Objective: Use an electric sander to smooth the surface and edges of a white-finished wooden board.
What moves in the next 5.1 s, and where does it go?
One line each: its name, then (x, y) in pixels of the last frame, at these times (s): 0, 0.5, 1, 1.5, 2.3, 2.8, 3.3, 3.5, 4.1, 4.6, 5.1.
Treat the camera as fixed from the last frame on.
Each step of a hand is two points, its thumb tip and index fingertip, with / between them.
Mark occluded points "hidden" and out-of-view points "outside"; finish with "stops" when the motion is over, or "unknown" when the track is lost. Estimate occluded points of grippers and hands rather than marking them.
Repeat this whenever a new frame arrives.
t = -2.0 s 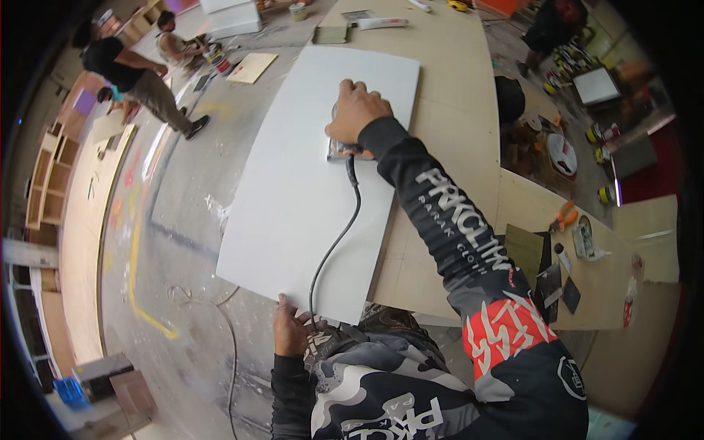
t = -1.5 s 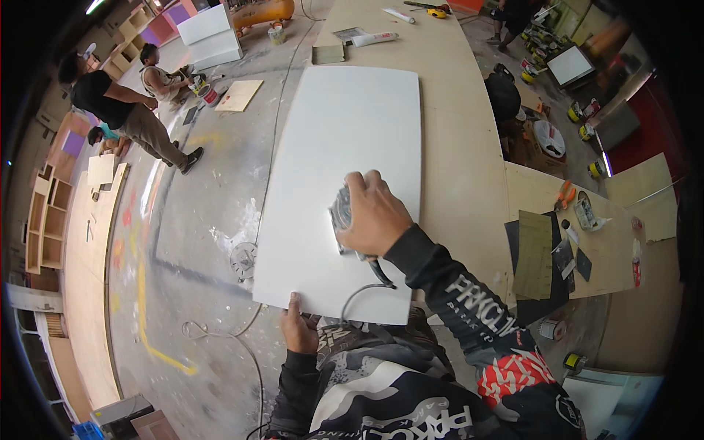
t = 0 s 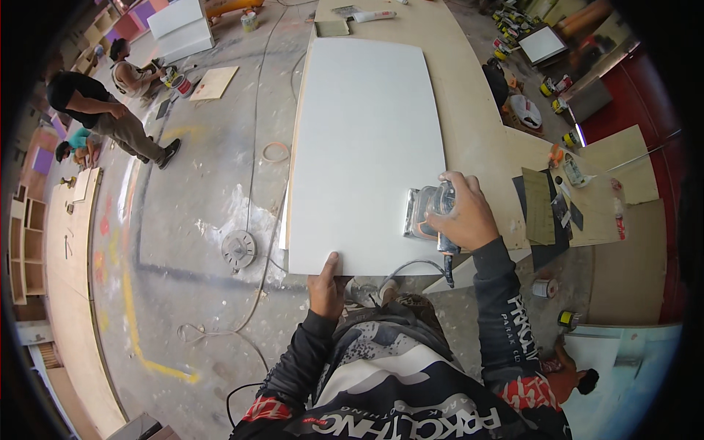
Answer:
white wooden board: (363, 148) (365, 147) (355, 143) (353, 146) (362, 151) (360, 148) (359, 150) (358, 149) (334, 123) (431, 123) (482, 133)
grey and orange electric sander: (431, 213) (426, 216) (434, 201) (439, 190) (484, 190) (499, 199) (512, 198) stops
left hand: (336, 259)/(335, 249) (331, 268)/(322, 244) (365, 179)/(354, 145) (375, 144)/(354, 116) (367, 275)/(347, 237) (300, 292)/(308, 284) (308, 257)/(310, 251) (308, 260)/(304, 253) (272, 223)/(261, 204) (438, 258)/(413, 191) (476, 272)/(491, 205)
right hand: (433, 217)/(445, 178) (423, 230)/(432, 190) (424, 224)/(423, 186) (423, 223)/(432, 177) (493, 195)/(509, 168) (509, 197)/(526, 175) (442, 258)/(449, 236) (433, 268)/(445, 243) (414, 257)/(397, 248) (419, 272)/(412, 247) (495, 222)/(493, 196)

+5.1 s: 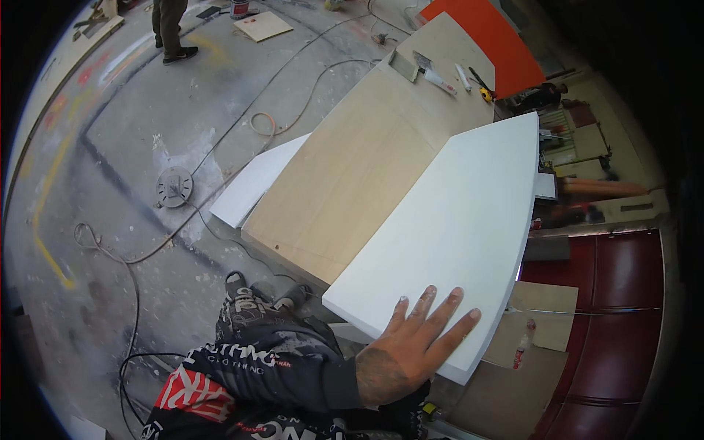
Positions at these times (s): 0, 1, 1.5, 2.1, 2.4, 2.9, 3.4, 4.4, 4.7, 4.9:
white wooden board: (462, 236) (377, 269) (352, 206) (334, 195) (329, 192) (326, 180) (322, 172) (341, 165) (349, 162) (349, 159)
grey and orange electric sander: (463, 301) (463, 301) (445, 293) (503, 263) (579, 225) (561, 176) (552, 173) (286, 86) hidden hidden
left hand: (428, 348)/(472, 309) (226, 366)/(249, 329) (106, 263)/(89, 215) (88, 239)/(96, 202) (90, 226)/(107, 214) (83, 209)/(90, 194) (79, 198)/(86, 185) (150, 184)/(131, 165) (157, 185)/(130, 159) (155, 183)/(128, 160)
right hand: (436, 310)/(444, 289) (492, 277)/(506, 255) (443, 293)/(469, 280) (506, 266)/(527, 260) (588, 227)/(602, 210) (566, 156)/(571, 128) (559, 146)/(562, 117) outside unknown

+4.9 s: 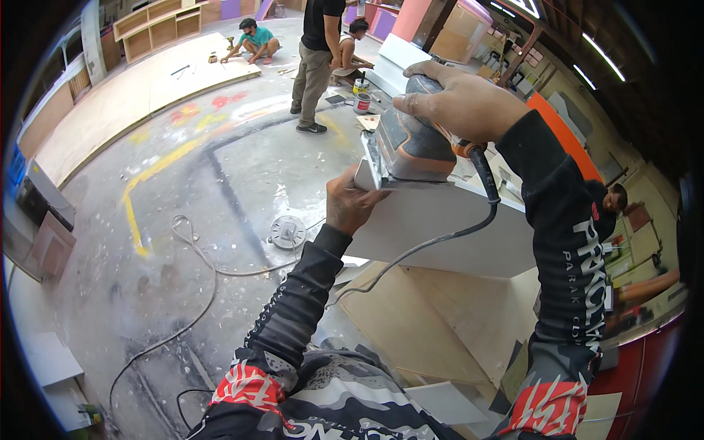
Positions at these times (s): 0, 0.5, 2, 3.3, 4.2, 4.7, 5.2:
white wooden board: (449, 223) (455, 228) (460, 226) (454, 233) (440, 236) (443, 238) (435, 235)
grey and orange electric sander: (412, 141) (415, 144) (530, 193) (500, 183) (531, 206) (464, 167) (493, 181)
left hand: (388, 185)/(376, 171) (398, 187)/(381, 175) (395, 181)/(384, 170) (389, 186)/(376, 176) (349, 178)/(339, 172) (364, 181)/(351, 174) (351, 178)/(339, 171)
right hand: (398, 113)/(404, 78) (402, 116)/(410, 85) (533, 169)/(537, 149) (495, 158)/(490, 126) (529, 177)/(532, 156) (449, 132)/(449, 117) (482, 148)/(482, 120)

